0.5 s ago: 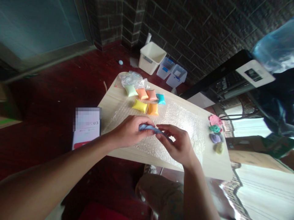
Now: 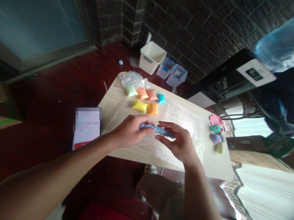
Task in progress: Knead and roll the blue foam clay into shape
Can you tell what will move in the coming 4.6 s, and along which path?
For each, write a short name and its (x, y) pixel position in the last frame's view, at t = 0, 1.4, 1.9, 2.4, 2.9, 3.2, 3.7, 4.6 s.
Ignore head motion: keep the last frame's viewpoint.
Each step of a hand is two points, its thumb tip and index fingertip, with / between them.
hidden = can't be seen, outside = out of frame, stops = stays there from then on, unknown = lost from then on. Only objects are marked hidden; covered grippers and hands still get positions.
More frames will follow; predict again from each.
twisted blue foam clay strip: (156, 130) (157, 136) (158, 136) (158, 134) (157, 132) stops
left hand: (155, 131)/(154, 129) (158, 140)/(154, 144) (159, 137)/(156, 142) (159, 138)/(157, 137) (157, 134)/(156, 133) (157, 132)/(154, 135) (155, 134)/(153, 136) (154, 137)/(152, 138)
right hand: (156, 136)/(157, 126) (158, 142)/(156, 136) (156, 142)/(155, 135) (158, 140)/(155, 133) (158, 137)/(157, 129) (157, 136)/(153, 131) (156, 137)/(155, 130) (157, 137)/(153, 134)

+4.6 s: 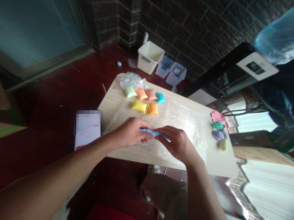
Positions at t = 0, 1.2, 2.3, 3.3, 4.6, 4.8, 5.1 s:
twisted blue foam clay strip: (155, 133) (154, 131) (153, 130) (154, 131) (148, 118) (143, 113) (135, 116)
left hand: (154, 137)/(153, 137) (155, 133)/(152, 135) (153, 133)/(156, 130) (152, 132)/(154, 130) (141, 104)/(139, 107) (133, 95)/(135, 100) (128, 90)/(132, 98)
right hand: (157, 137)/(153, 134) (154, 136)/(151, 127) (155, 135)/(153, 135) (155, 135)/(153, 135) (152, 131)/(154, 133) (150, 125)/(151, 132) (144, 117)/(138, 128)

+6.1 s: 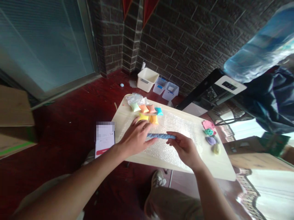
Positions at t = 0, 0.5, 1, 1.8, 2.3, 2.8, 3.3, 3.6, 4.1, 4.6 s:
twisted blue foam clay strip: (154, 136) (157, 143) (160, 144) (159, 144) (155, 142) (156, 139) stops
left hand: (157, 138)/(155, 127) (171, 148)/(169, 146) (169, 146)/(169, 146) (170, 142)/(167, 149) (169, 145)/(165, 149) (169, 145)/(168, 145) (167, 142)/(167, 144) (167, 143)/(167, 144) (168, 144)/(169, 143) (167, 144)/(169, 142)
right hand: (169, 139)/(167, 133) (173, 147)/(172, 143) (176, 147)/(174, 148) (172, 148)/(170, 145) (171, 147)/(169, 152) (173, 140)/(171, 153) (170, 146)/(168, 143) (171, 143)/(168, 151) (175, 138)/(171, 152) (171, 143)/(170, 152)

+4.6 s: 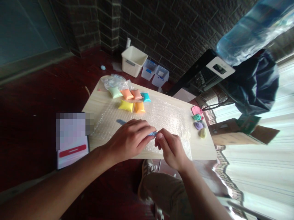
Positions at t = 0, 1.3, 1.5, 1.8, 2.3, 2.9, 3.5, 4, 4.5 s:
twisted blue foam clay strip: (141, 129) (143, 130) (143, 130) (144, 129) (146, 130) stops
right hand: (158, 135)/(157, 145) (157, 138)/(157, 130) (158, 137)/(158, 132) (159, 135)/(160, 131) (159, 136)/(156, 132) (156, 137)/(157, 128) (157, 138)/(155, 132) (157, 137)/(156, 132) (157, 138)/(157, 129)

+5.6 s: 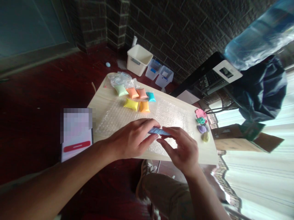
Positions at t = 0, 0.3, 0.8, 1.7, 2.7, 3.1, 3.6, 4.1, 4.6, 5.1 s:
left hand: (157, 136)/(161, 130) (157, 136)/(161, 133) (158, 136)/(162, 132) (157, 136)/(159, 128) (151, 132)/(150, 134) (150, 133)/(151, 132) (150, 133)/(152, 133) (151, 131)/(150, 132) (150, 133)/(148, 136) (150, 137)/(152, 130)
right hand: (162, 140)/(162, 131) (163, 138)/(163, 131) (164, 138)/(162, 132) (159, 140)/(159, 131) (154, 136)/(155, 125) (153, 138)/(154, 125) (152, 139)/(154, 125) (154, 137)/(156, 124) (153, 138)/(154, 127) (152, 139)/(151, 130)

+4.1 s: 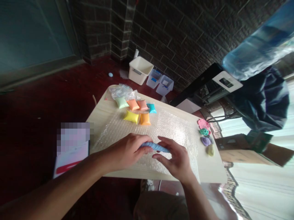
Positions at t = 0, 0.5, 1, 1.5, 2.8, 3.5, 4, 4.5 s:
twisted blue foam clay strip: (150, 145) (151, 147) (148, 150) (146, 150) (146, 151) (146, 152) (147, 149) (146, 147)
left hand: (151, 149)/(151, 149) (150, 151)/(148, 154) (151, 155)/(152, 146) (150, 159)/(151, 147) (147, 157)/(145, 157) (146, 157)/(144, 156) (148, 155)/(143, 155) (148, 153)/(145, 151)
right hand: (155, 154)/(157, 140) (154, 157)/(154, 144) (152, 158)/(152, 147) (151, 159)/(150, 146) (151, 156)/(149, 149) (149, 155)/(148, 153) (151, 152)/(149, 149) (149, 151)/(147, 147)

